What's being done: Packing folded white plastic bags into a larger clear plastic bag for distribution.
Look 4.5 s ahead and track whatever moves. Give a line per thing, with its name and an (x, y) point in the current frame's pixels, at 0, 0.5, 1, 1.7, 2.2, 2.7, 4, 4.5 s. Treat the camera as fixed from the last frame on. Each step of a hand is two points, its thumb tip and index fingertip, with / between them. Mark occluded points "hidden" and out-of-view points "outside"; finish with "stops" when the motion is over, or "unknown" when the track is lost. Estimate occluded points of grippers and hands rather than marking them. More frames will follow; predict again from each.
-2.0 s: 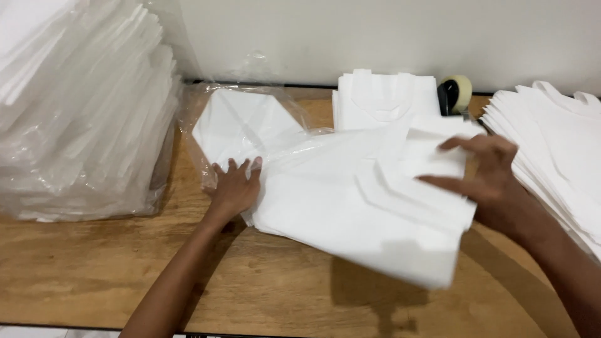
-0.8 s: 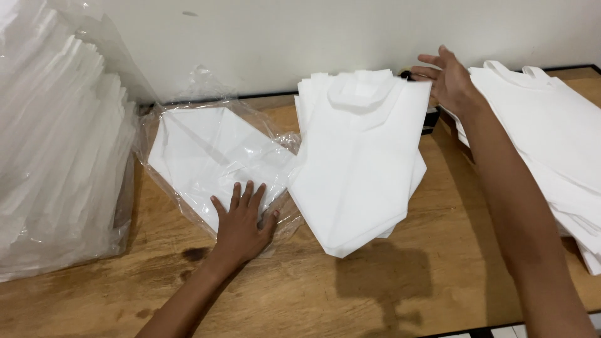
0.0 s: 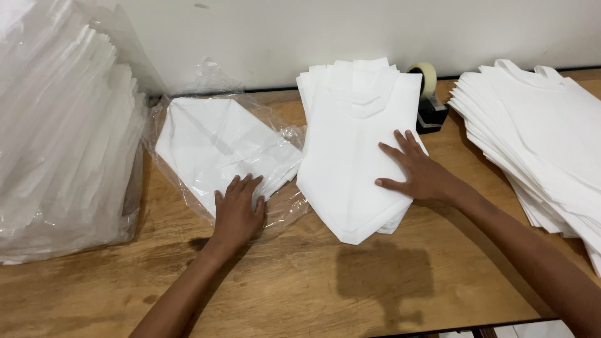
clear plastic bag: (228, 160) (227, 159) (226, 158) (228, 159) (225, 159) (223, 161) (209, 146) (201, 146)
folded white bag: (359, 155) (365, 167) (371, 174) (391, 228) (389, 220) (376, 222) (310, 249) (287, 237)
left hand: (259, 199)/(261, 178) (258, 196)/(256, 182) (256, 192)/(256, 185) (259, 188)/(259, 178) (255, 186)/(254, 176) (255, 184)/(257, 175) (221, 163)/(217, 159) (247, 188)/(253, 173)
right hand: (375, 183)/(381, 146) (393, 200)/(389, 161) (357, 119)/(360, 94) (362, 155)/(364, 128) (374, 138)/(378, 122) (387, 143)/(371, 125) (258, 187)/(264, 191) (241, 168)/(239, 158)

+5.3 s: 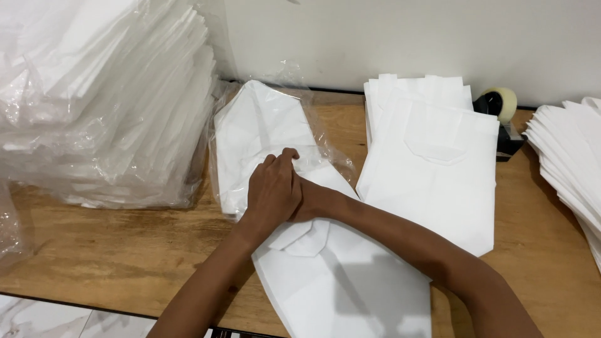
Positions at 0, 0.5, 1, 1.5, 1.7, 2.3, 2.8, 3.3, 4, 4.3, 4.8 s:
clear plastic bag: (274, 141) (291, 141) (294, 137) (295, 147) (297, 145) (296, 155) (296, 158) (294, 161) (296, 157) stops
folded white bag: (338, 258) (334, 250) (338, 247) (333, 237) (331, 239) (289, 166) (292, 170) (285, 146) (284, 134) stops
folded white bag with loop handles: (263, 130) (263, 130) (263, 130) (263, 130) (263, 130) (263, 130) (263, 130) (279, 149) (301, 175) (311, 187) (314, 189)
left hand: (292, 171)/(296, 163) (341, 229)/(337, 193) (277, 180)/(302, 148) (250, 234)/(281, 165) (270, 215)/(283, 152) (327, 209)/(329, 199) (319, 192)/(315, 190) (330, 206)/(329, 195) (301, 205)/(307, 187) (298, 181)/(299, 169) (290, 168)/(290, 161)
right hand: (291, 179)/(288, 174) (282, 173)/(283, 170) (301, 169)/(307, 168) (314, 158)/(316, 158) (299, 153)/(302, 152) (263, 107)/(264, 108) (285, 165)/(283, 149) (288, 175)/(283, 150) (315, 202)/(331, 192) (319, 193)/(334, 181) (333, 217)/(335, 204)

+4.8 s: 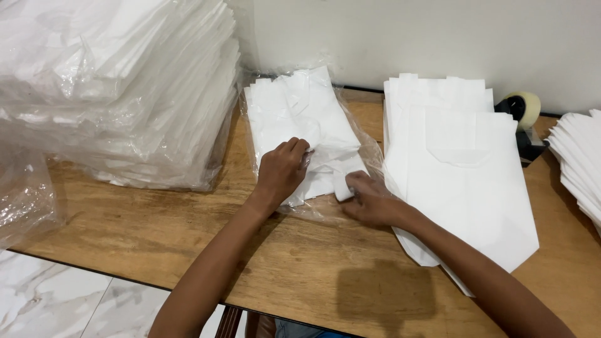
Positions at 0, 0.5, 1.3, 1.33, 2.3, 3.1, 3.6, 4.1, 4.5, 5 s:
clear plastic bag: (310, 143) (314, 147) (314, 149) (314, 148) (320, 158) (312, 154) (313, 152) (320, 155) stops
folded white bag: (300, 120) (300, 120) (300, 120) (300, 120) (304, 142) (314, 142) stops
folded white bag: (462, 190) (462, 190) (462, 190) (462, 190) (462, 190) (462, 190) (440, 228) (453, 271) stops
folded white bag with loop handles: (329, 174) (342, 176) (338, 180) (337, 180) hidden hidden hidden hidden hidden hidden
left hand: (306, 156)/(306, 149) (310, 164)/(305, 155) (318, 148)/(316, 145) (319, 148)/(317, 144) (342, 196)/(347, 189) (332, 208)/(342, 194) (334, 207)/(342, 195) (336, 165)/(350, 162) (336, 165)/(356, 157) (355, 182)/(372, 168)
right hand: (344, 206)/(347, 194) (353, 231)/(347, 219) (348, 175)/(350, 171) (349, 172)/(350, 173) (309, 165)/(307, 147) (428, 192)/(424, 184) (422, 225)/(420, 201) (425, 262)/(451, 239) (365, 263)/(346, 240) (371, 230)/(365, 208)

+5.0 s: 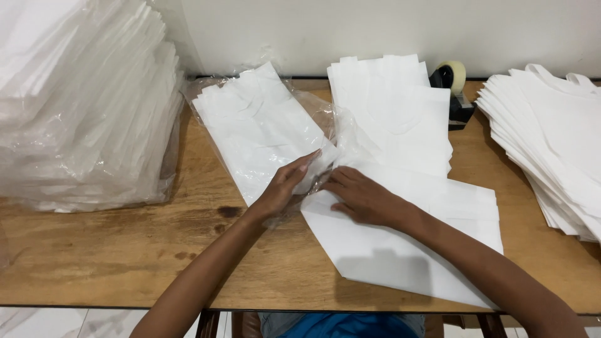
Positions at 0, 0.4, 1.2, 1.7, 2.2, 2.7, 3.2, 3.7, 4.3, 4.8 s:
clear plastic bag: (267, 143) (267, 142) (262, 140) (261, 136) (259, 133) (261, 134) (262, 134) (265, 131) (260, 133) (269, 134)
folded white bag: (406, 230) (418, 235) (323, 203) (313, 194) (293, 177) (299, 172) (274, 145) (270, 139) stops
folded white bag: (396, 136) (396, 136) (396, 136) (396, 136) (396, 136) (396, 136) (396, 136) (396, 136) (396, 136) (392, 152)
left hand: (304, 165)/(320, 149) (303, 158)/(318, 143) (326, 175)/(340, 153) (319, 175)/(334, 152) (320, 180)/(336, 158) (321, 180)/(335, 160) (321, 180)/(335, 158) (322, 179)/(336, 158) (320, 182)/(334, 159) (321, 190)/(329, 178)
right hand: (331, 209)/(323, 189) (350, 190)/(338, 183) (274, 126)/(271, 118) (257, 126)/(251, 116) (239, 129)/(244, 114) (263, 141)/(276, 120) (241, 131)/(248, 114) (270, 152)/(269, 139) (275, 153)/(274, 137) (374, 184)/(369, 172)

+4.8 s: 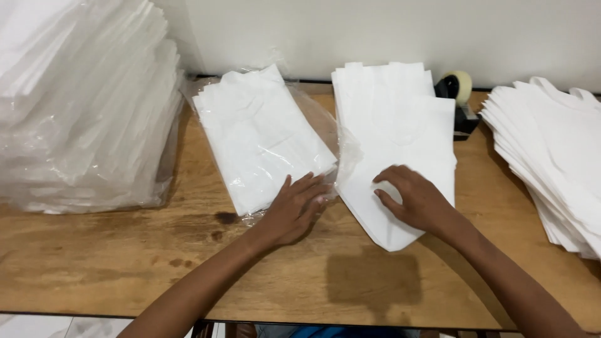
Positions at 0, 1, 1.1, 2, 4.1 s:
clear plastic bag: (270, 143) (277, 148) (278, 146) (273, 155) (269, 142)
folded white bag: (399, 169) (390, 219) (391, 219) (431, 190) (311, 211)
left hand: (323, 202)/(331, 189) (303, 177)/(322, 166) (315, 186)/(332, 175) (284, 158)/(301, 150) (317, 197)/(329, 175)
right hand: (376, 197)/(372, 184) (415, 178)/(429, 165) (420, 166)/(433, 156) (481, 122)/(467, 103) (257, 128)/(263, 138)

